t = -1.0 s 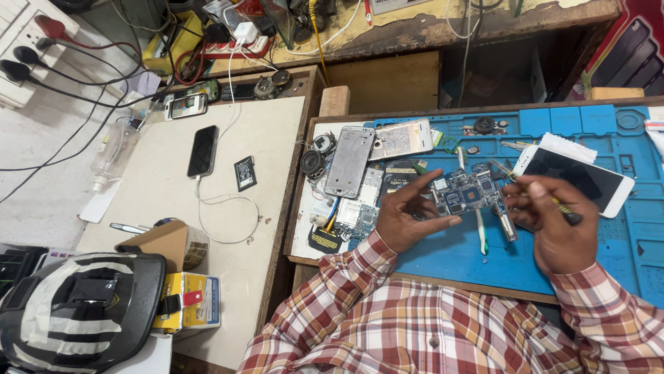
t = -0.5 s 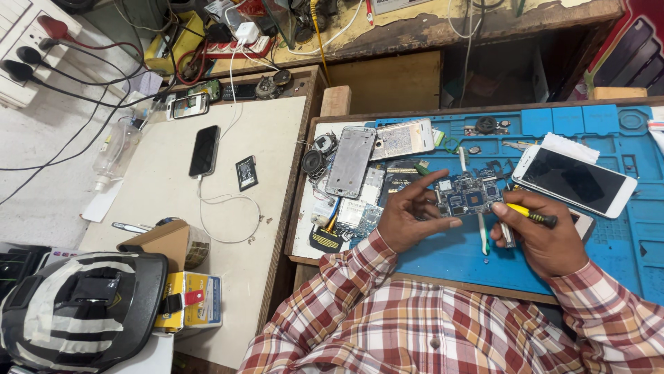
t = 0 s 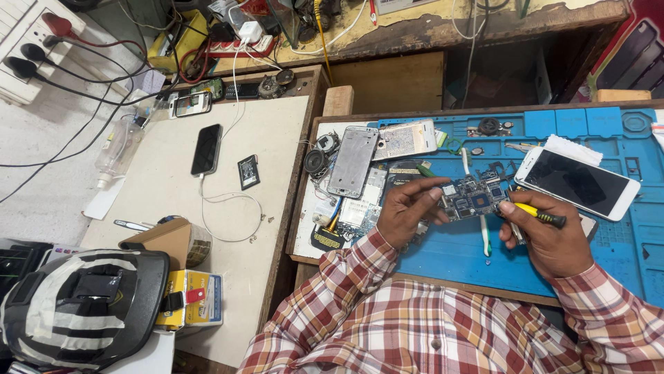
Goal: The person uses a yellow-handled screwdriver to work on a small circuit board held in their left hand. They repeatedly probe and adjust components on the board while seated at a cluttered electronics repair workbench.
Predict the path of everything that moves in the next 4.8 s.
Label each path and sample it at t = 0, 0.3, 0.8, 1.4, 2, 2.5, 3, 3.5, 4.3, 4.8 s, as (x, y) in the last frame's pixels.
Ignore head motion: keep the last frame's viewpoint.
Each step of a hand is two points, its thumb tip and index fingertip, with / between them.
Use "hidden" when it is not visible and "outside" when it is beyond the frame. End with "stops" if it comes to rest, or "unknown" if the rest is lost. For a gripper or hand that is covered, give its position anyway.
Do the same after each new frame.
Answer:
left hand: (437, 193)/(448, 181) (439, 196)/(448, 184) (440, 198)/(446, 190) (439, 198)/(446, 193) (438, 199)/(446, 195) (437, 200)/(442, 198) (439, 199)/(443, 198) (438, 195)/(443, 195) stops

